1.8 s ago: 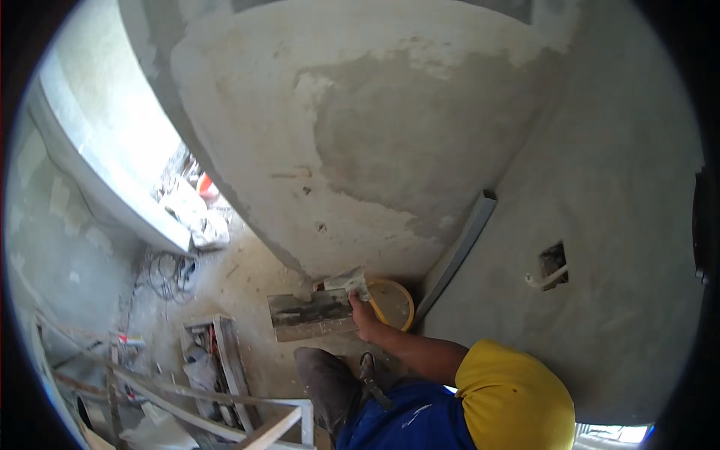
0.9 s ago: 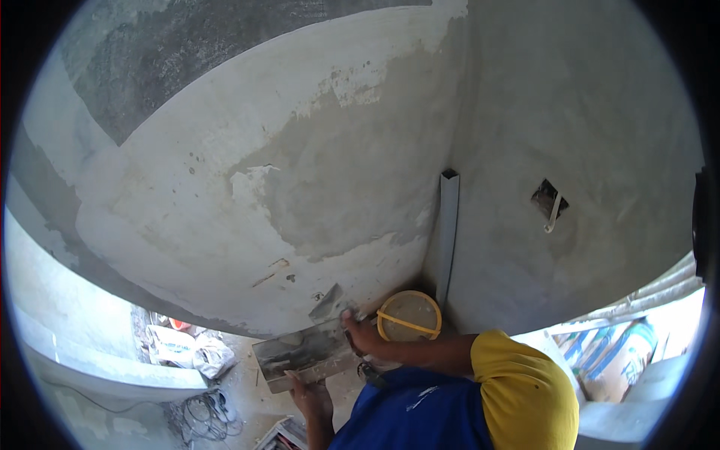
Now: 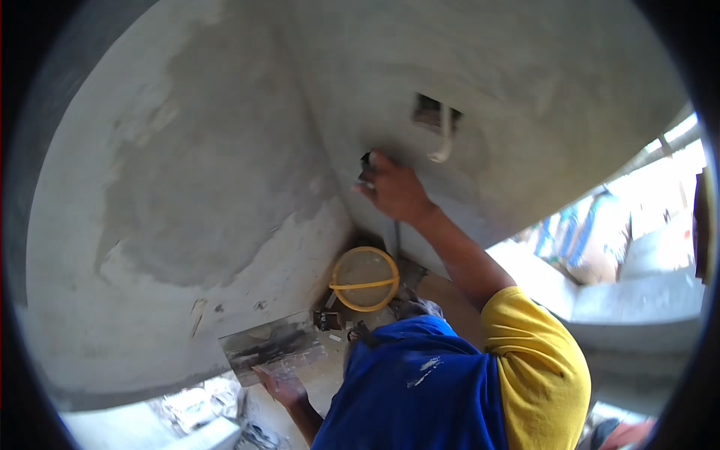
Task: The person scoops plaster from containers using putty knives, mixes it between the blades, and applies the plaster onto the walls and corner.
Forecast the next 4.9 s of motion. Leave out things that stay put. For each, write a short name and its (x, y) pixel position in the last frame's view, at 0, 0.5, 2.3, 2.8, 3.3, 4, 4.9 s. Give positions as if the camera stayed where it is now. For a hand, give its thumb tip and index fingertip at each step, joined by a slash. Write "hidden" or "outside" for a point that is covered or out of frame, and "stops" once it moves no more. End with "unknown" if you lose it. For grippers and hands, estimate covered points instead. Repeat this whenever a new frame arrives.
wide rectangular putty knife: (273, 348) (272, 308) (290, 312) (292, 309) (297, 311) (294, 314) (255, 350)
small square putty knife: (404, 302) (508, 285) hidden hidden hidden (657, 276) (320, 323)
long gray metal channel: (389, 225) (467, 282) hidden hidden (612, 206) (569, 228) (569, 228)
left hand: (258, 367)/(255, 352) (244, 320)/(249, 300) (263, 318)/(269, 302) (267, 317)/(274, 301) (272, 321)/(275, 305) (272, 323)/(272, 308) (260, 368)/(245, 353)
right hand: (363, 183)/(367, 172) (510, 300)/(516, 297) unknown

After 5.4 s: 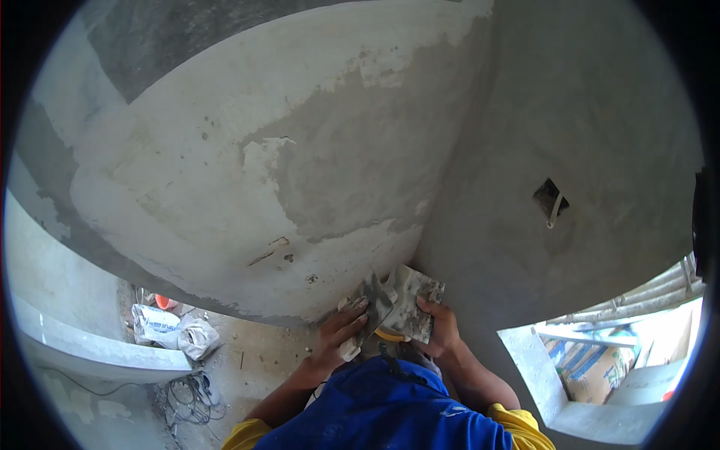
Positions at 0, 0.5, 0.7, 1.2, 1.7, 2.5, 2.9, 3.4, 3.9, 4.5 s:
wide rectangular putty knife: (366, 312) (322, 321) (329, 325) (309, 295) (363, 271) (265, 297) (264, 294) (252, 293) (248, 286) (258, 261)
small square putty knife: (412, 303) (429, 272) (409, 283) (422, 264) (402, 271) (478, 159) (488, 146) (479, 48) (453, 89) (450, 77)
left hand: (367, 331)/(367, 313) (302, 310)/(292, 298) (301, 308)/(318, 304) (284, 294)/(279, 281) (340, 310)/(331, 295) (249, 306)/(240, 293) (247, 306)/(248, 300) (237, 307)/(234, 296) (227, 294)/(218, 282) (239, 265)/(216, 255)
right hand: (419, 297)/(406, 286) (434, 284)/(420, 258) (404, 298)/(397, 278) (422, 271)/(417, 257) (410, 270)/(393, 260) (465, 165)/(463, 153) (476, 152)/(475, 141) (493, 60)/(499, 29) (467, 98)/(471, 74) (470, 88)/(475, 63)

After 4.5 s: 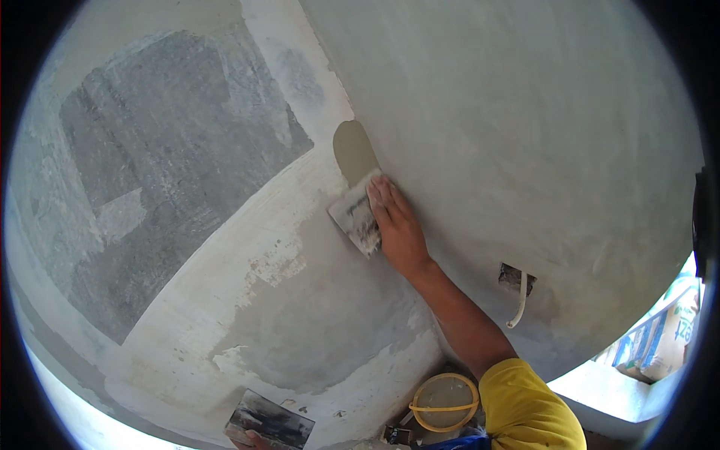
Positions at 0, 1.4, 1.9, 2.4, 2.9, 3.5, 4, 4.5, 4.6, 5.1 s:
wide rectangular putty knife: (270, 421) (275, 397) (370, 413) (343, 412) (316, 420) (305, 439) (301, 437) (305, 429) (305, 433) (303, 437)
small square putty knife: (359, 213) (395, 273) (400, 397) (411, 381) (345, 191) (304, 105) (291, 88) (325, 148) (303, 104) (312, 137)
left hand: (252, 428)/(236, 420) (248, 399)/(238, 388) (340, 394)/(354, 382) (333, 433)/(305, 422) (318, 429)/(300, 421) (295, 445)/(300, 436) (292, 441)/(300, 440) (299, 434)/(284, 426) (295, 440)/(278, 428) (294, 443)/(279, 435)
right hand: (384, 211)/(375, 183) (410, 271)/(398, 253) (413, 397)/(387, 390) (418, 384)/(406, 372) (378, 198)/(356, 158) (330, 102)/(321, 75) (318, 85)/(308, 57) (353, 147)/(342, 115) (333, 101)/(320, 70) (338, 133)/(328, 102)

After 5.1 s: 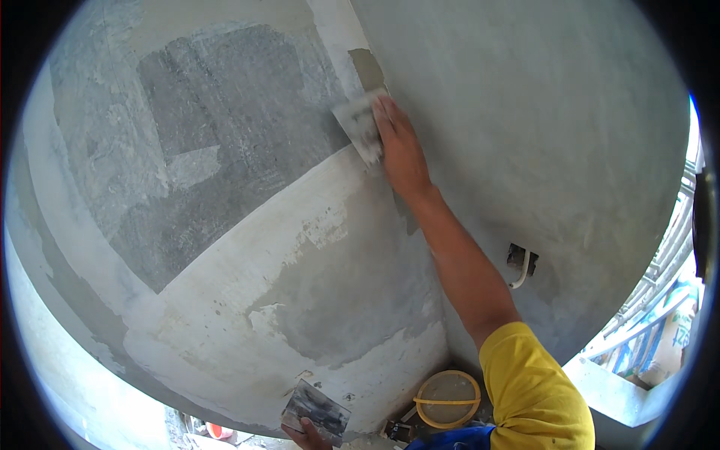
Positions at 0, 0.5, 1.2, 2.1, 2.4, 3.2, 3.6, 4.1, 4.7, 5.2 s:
wide rectangular putty knife: (316, 412) (319, 409) (358, 400) (372, 390) (346, 400) (328, 415) (334, 413) (334, 412) (336, 409) (345, 407)
small square putty knife: (363, 127) (371, 130) (402, 318) (409, 351) (411, 260) (379, 161) (385, 166) (358, 101) (347, 83) (397, 212)
left hand: (308, 416)/(292, 410) (307, 410)/(297, 409) (342, 383)/(358, 374) (364, 398)/(356, 390) (349, 410)/(334, 400) (327, 421)/(319, 416) (333, 417)/(319, 409) (333, 416)/(321, 410) (329, 413)/(314, 410) (341, 409)/(322, 403)
right hand: (385, 126)/(379, 101) (395, 130)/(387, 105) (411, 323)/(399, 298) (418, 354)/(403, 347) (412, 278)/(406, 249) (404, 163)/(394, 137) (408, 166)/(400, 142) (385, 102)/(378, 76) (377, 85)/(368, 59) (415, 213)/(410, 189)

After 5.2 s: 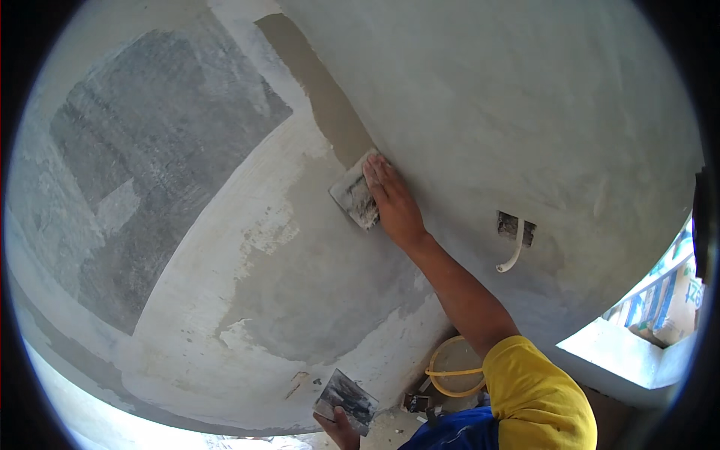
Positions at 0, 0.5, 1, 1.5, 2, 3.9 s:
wide rectangular putty knife: (347, 402) (360, 403) (391, 407) (456, 370) hidden (483, 413)
small square putty knife: (359, 190) (388, 238) (426, 384) (526, 379) (548, 388) outside
left hand: (341, 405)/(325, 400) (347, 405)/(326, 398) (384, 398)/(393, 397) (461, 357)/(466, 363) (500, 344)/(501, 358) (497, 406)/(496, 417)
right hand: (380, 187)/(369, 162) (405, 239)/(394, 218) (434, 392)/(420, 377) (530, 386)/(523, 371) (552, 398)/(552, 384) outside

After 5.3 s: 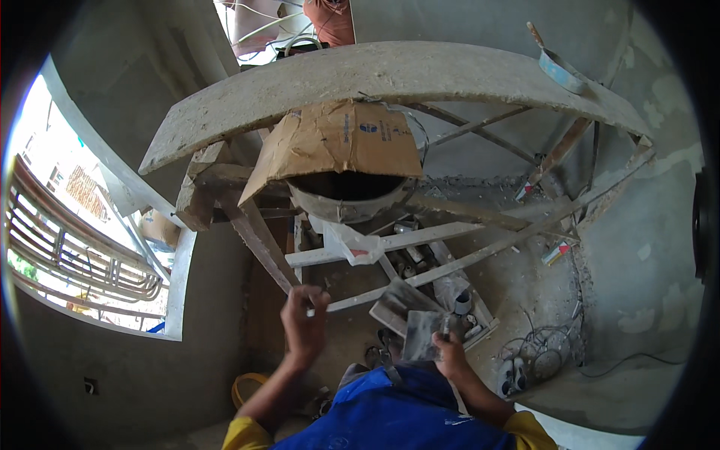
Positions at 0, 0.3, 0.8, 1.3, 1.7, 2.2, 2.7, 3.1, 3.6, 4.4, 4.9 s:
wide rectangular putty knife: (405, 309) (424, 313) (450, 286) (459, 273) (452, 275) (447, 281) (457, 278) (452, 278) stops
small square putty knife: (428, 335) (443, 337) (469, 309) (474, 295) (468, 296) (462, 301) (470, 298) stops
gray plaster bucket: (347, 193) (347, 193) (363, 176) (361, 175) (341, 183) (326, 185) (342, 180) (358, 176) stops
brown cardboard sheet: (338, 141) (346, 136) (339, 123) (323, 129) (302, 142) (286, 145) (297, 142) (307, 140) stops
left hand: (326, 296)/(315, 285) (306, 190)/(304, 157) (322, 136)/(309, 128) (347, 165)/(329, 141) (351, 146)/(350, 121) (345, 137)/(341, 115) unknown
right hand: (435, 331)/(434, 327) (450, 334)/(450, 327) (474, 305)/(472, 299) (482, 290)/(478, 284) (476, 291)/(472, 287) (468, 297)/(467, 295) (476, 292)/(471, 291) stops

